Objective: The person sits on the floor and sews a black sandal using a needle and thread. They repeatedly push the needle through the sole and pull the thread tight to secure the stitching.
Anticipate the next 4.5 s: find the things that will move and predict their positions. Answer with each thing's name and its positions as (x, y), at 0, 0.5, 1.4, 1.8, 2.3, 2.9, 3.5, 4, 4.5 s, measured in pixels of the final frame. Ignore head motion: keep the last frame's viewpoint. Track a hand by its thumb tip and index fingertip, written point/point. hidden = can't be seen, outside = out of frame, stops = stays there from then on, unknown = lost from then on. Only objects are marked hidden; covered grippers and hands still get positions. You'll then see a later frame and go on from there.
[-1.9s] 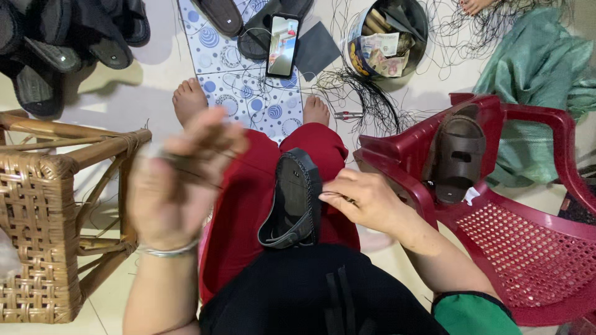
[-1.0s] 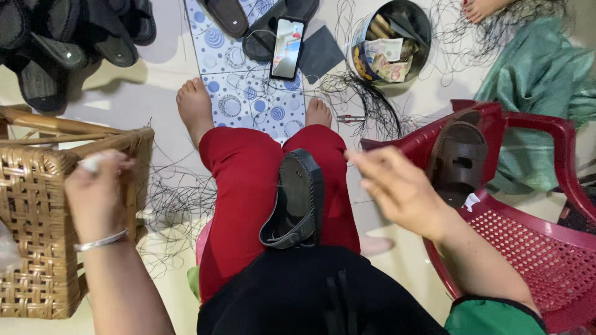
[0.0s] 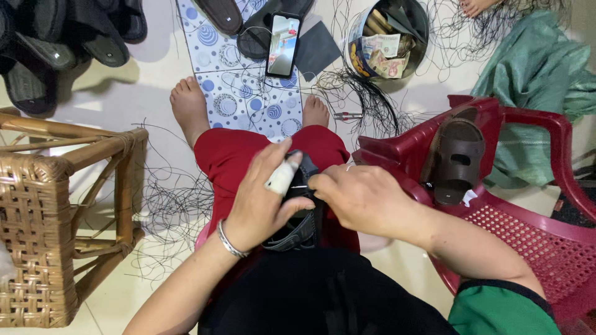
sewing awl needle: (315, 189) (323, 188) (364, 211) (362, 203) (360, 193) (358, 181) (345, 184) (346, 176) (320, 183)
black sewing thread: (263, 183) (295, 189) (328, 199) (302, 197) (308, 178) (253, 168) (235, 185) hidden hidden
left hand: (312, 205)/(299, 157) (298, 204)/(303, 196) (298, 181)/(284, 192) (288, 204)/(299, 197) (253, 206)/(278, 193) (237, 151)/(245, 159) (151, 163)/(138, 164) (318, 198)/(304, 151) (308, 196)/(296, 187)
right hand: (321, 192)/(318, 187) (323, 194)/(319, 178) (348, 210)/(355, 231) (318, 195)/(313, 188) (405, 144)/(406, 125) (352, 153)/(345, 179) (349, 192)/(329, 180) (352, 186)/(331, 179) (325, 189)/(321, 173)

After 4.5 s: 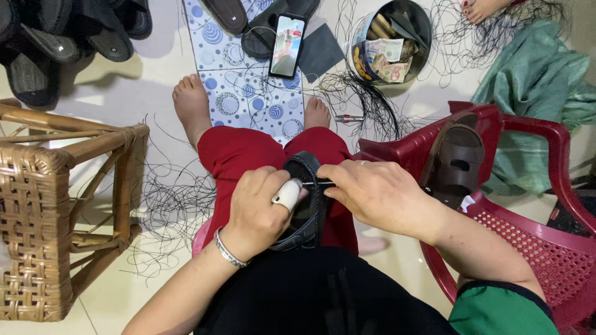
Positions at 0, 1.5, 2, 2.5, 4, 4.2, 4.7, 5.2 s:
black sandal: (302, 202) (299, 204) (299, 204) (299, 204) (274, 231) (277, 219) (282, 207) (290, 200)
sewing awl needle: (322, 183) (344, 209) (502, 115) (356, 202) (314, 247) (311, 228) (322, 220) (334, 212)
black sewing thread: hidden (301, 203) (269, 182) (233, 158) (232, 251) (209, 223) hidden hidden
left hand: (310, 197)/(297, 187) (294, 209)/(282, 171) (267, 222)/(240, 225) (132, 112)/(164, 121) (226, 261)/(217, 252) (100, 276)/(81, 278) (291, 237)/(268, 186) (299, 223)/(289, 168)
right hand: (327, 190)/(323, 174) (323, 204)/(312, 197) (482, 110)/(491, 93) (348, 179)/(340, 201) (295, 229)/(307, 220) (289, 216)/(304, 197) (356, 222)/(350, 193) (330, 220)/(315, 210)

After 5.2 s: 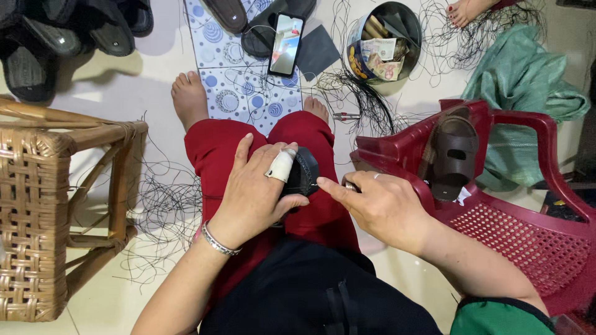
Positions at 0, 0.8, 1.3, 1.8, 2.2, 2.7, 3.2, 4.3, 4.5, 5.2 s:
sewing awl needle: (343, 185) (319, 184) (322, 185) (354, 206) (326, 223) (528, 147) (357, 203) (343, 188) (345, 183) (321, 183)
black sewing thread: hidden (278, 186) (233, 196) (319, 193) (300, 211) (248, 184) (318, 196) (262, 189) (302, 190) (233, 202)
left hand: (307, 202)/(297, 144) (300, 207)/(292, 202) (312, 198)/(309, 194) (301, 186)/(286, 195) (284, 202)/(292, 213) (199, 182)/(192, 166) (298, 201)/(279, 183) (227, 171)/(203, 149) (317, 205)/(299, 148) (318, 226)/(308, 225)
right hand: (339, 194)/(324, 185) (321, 188)/(315, 170) (336, 191)/(322, 182) (346, 183)/(344, 206) (311, 215)/(301, 205) (512, 132)/(520, 121) (334, 199)/(327, 203) (345, 196)/(325, 183) (357, 191)/(327, 181) (331, 187)/(321, 167)

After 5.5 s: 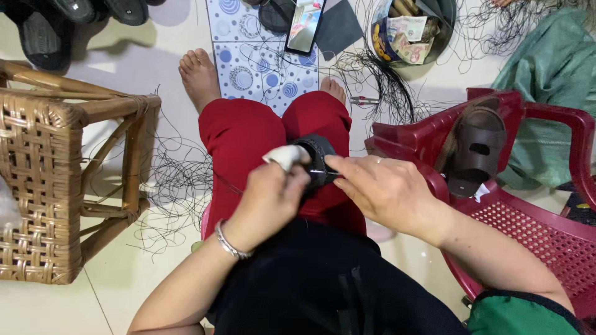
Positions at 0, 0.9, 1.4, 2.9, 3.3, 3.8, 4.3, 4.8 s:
sewing awl needle: (332, 173) (393, 191) (355, 209) (373, 187) (367, 174) (364, 168) (358, 166) (329, 163)
black sewing thread: (229, 183) (342, 185) (317, 202) (240, 159) (277, 161) (243, 169) (265, 168) (297, 166)
left hand: (310, 176)/(311, 166) (301, 171)/(297, 153) (314, 208)/(315, 192) (102, 118)/(133, 115) (253, 148)/(263, 135) (95, 128)/(60, 141) (330, 182)/(312, 132) (309, 192)/(300, 182)
right hand: (340, 178)/(330, 158) (368, 193)/(365, 187) (332, 214)/(322, 208) (349, 189)/(340, 188) (362, 146)/(354, 171) (370, 184)/(347, 164) (379, 183)/(341, 158) (339, 166)/(329, 151)

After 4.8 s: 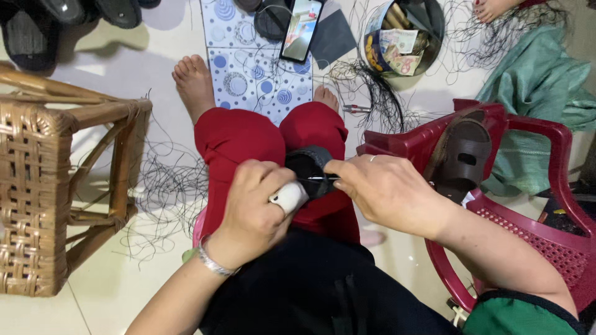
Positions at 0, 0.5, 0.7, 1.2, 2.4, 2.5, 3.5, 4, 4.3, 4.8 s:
sewing awl needle: (330, 178) (360, 179) (424, 186) (364, 204) (367, 158) (368, 155) (453, 156) (362, 175) (359, 176) (328, 174)
black sewing thread: (298, 181) (234, 182) (356, 183) (316, 198) (296, 209) (306, 164) (297, 196) (265, 177) (274, 177) (288, 178)
left hand: (310, 207)/(300, 197) (322, 190)/(322, 171) (304, 175)/(305, 154) (304, 200)/(298, 173) (258, 218)/(275, 219) (228, 192)/(261, 184) (251, 192)/(256, 169) (228, 151)/(204, 121) (331, 199)/(311, 150) (325, 193)/(308, 151)
right hand: (340, 181)/(329, 166) (365, 187)/(355, 176) (414, 193)/(395, 167) (341, 207)/(327, 199) (469, 121)/(477, 101) (376, 163)/(369, 138) (424, 152)/(426, 154) (371, 188)/(344, 170) (378, 191)/(336, 175) (333, 182)/(323, 164)

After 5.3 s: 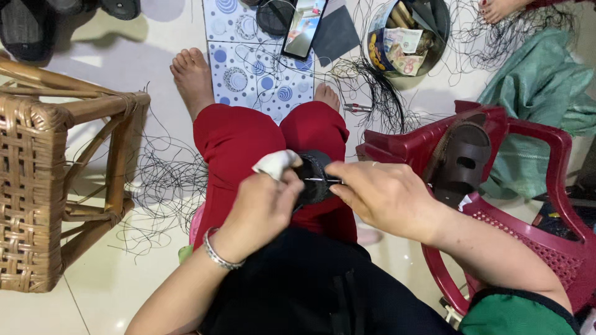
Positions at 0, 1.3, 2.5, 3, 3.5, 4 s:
black sandal: (312, 177) (312, 177) (312, 177) (302, 188) (300, 199) (303, 212)
sewing awl needle: (331, 181) hidden (367, 175) (327, 186) (339, 210) (340, 229)
black sewing thread: (302, 181) (316, 188) (265, 166) (212, 174) (204, 213) (220, 230)
left hand: (306, 184)/(308, 178) (301, 198)/(305, 177) (225, 144)/(237, 135) (109, 174)/(107, 182) (306, 224)/(299, 204) (206, 222)/(188, 218)
right hand: (336, 189)/(330, 167) (339, 174)/(339, 177) (361, 139)/(353, 166) (307, 188)/(310, 147) (328, 207)/(331, 174) (331, 216)/(339, 196)

